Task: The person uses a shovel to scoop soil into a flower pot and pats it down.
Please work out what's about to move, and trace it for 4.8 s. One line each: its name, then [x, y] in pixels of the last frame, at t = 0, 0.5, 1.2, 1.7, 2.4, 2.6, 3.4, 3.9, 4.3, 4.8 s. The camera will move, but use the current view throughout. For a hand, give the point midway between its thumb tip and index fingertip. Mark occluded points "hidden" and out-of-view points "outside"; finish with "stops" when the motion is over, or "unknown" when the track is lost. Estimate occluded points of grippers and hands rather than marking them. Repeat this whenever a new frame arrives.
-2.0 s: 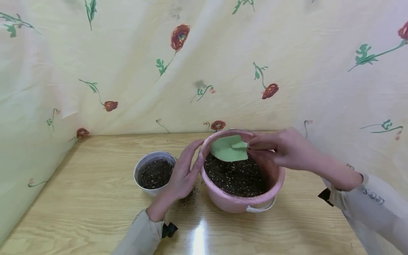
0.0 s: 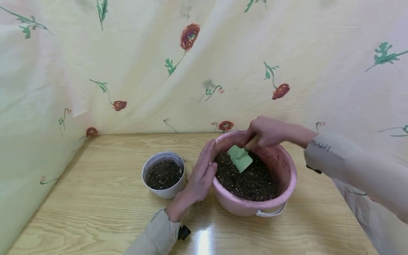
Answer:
green hand shovel with wooden handle: [244, 154] [242, 165] [243, 166] [246, 160] [250, 154] [250, 153] [252, 151] [252, 154] [252, 157] [249, 153]
right hand: [256, 148] [252, 161] [253, 164] [258, 158] [264, 150] [265, 149] [269, 148] [270, 155] [271, 158] [267, 153]

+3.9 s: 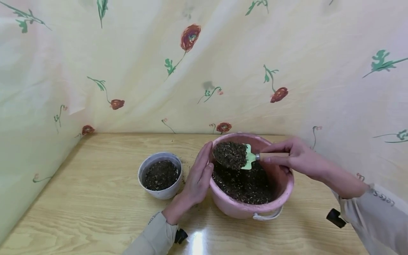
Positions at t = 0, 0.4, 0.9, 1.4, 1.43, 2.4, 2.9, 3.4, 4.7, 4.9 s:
green hand shovel with wooden handle: [250, 157] [250, 160] [247, 156] [229, 148] [228, 148] [189, 147] [176, 155] [174, 159] [177, 155] [178, 154]
left hand: [218, 152] [217, 153] [206, 152] [182, 152] [181, 151] [151, 155] [153, 159] stops
right hand: [268, 158] [269, 161] [265, 157] [246, 150] [244, 150] [205, 147] [191, 154] [187, 156] [200, 150] [202, 151]

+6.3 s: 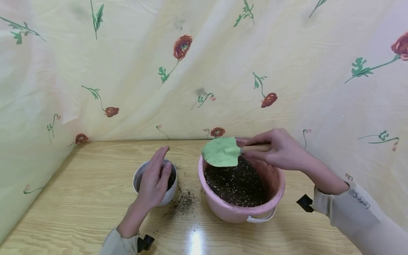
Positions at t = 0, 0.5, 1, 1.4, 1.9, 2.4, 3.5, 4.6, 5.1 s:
green hand shovel with wooden handle: [231, 151] [241, 161] [249, 160] [250, 161] [252, 163] [252, 177] [242, 183] [241, 183] [241, 180]
left hand: [176, 155] [199, 155] [213, 159] stops
right hand: [249, 153] [259, 161] [267, 161] [267, 162] [270, 163] [266, 176] [255, 179] [251, 180] [254, 178]

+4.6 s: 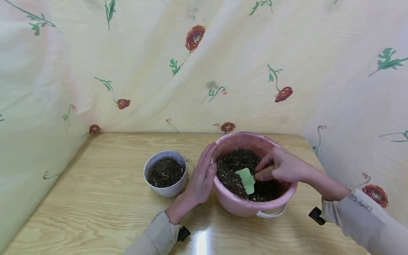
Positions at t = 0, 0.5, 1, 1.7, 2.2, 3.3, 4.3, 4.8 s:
green hand shovel with wooden handle: [251, 179] [252, 176] [255, 168] [256, 159] [252, 148] [210, 136] [189, 156] [190, 156]
right hand: [262, 176] [266, 174] [271, 168] [274, 159] [271, 147] [226, 136] [202, 152] [204, 153]

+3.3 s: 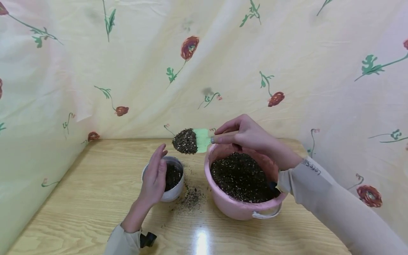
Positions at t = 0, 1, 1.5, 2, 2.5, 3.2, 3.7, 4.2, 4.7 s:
green hand shovel with wooden handle: [205, 140] [186, 160] [186, 160] [188, 153] [203, 148] [240, 151] [248, 156] [248, 154] [242, 150]
left hand: [171, 151] [155, 158] [157, 159] [157, 159] [157, 158] [191, 164] [216, 169] [223, 170] [223, 170]
right hand: [221, 139] [198, 156] [200, 156] [214, 150] [220, 151] [261, 154] [270, 159] [265, 152] [258, 149]

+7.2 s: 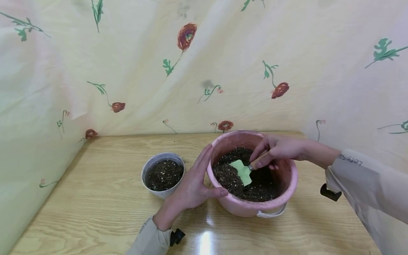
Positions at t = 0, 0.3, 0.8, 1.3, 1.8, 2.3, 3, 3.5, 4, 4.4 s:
green hand shovel with wooden handle: [244, 171] [246, 170] [249, 167] [256, 165] [255, 160] [254, 161] [246, 157] [226, 156] [206, 146] [190, 151]
left hand: [227, 168] [227, 168] [227, 168] [227, 167] [227, 168] [227, 167] [218, 167] [195, 167] [179, 166] [169, 167]
right hand: [260, 166] [261, 166] [267, 166] [278, 167] [279, 165] [279, 166] [267, 161] [246, 157] [227, 145] [211, 146]

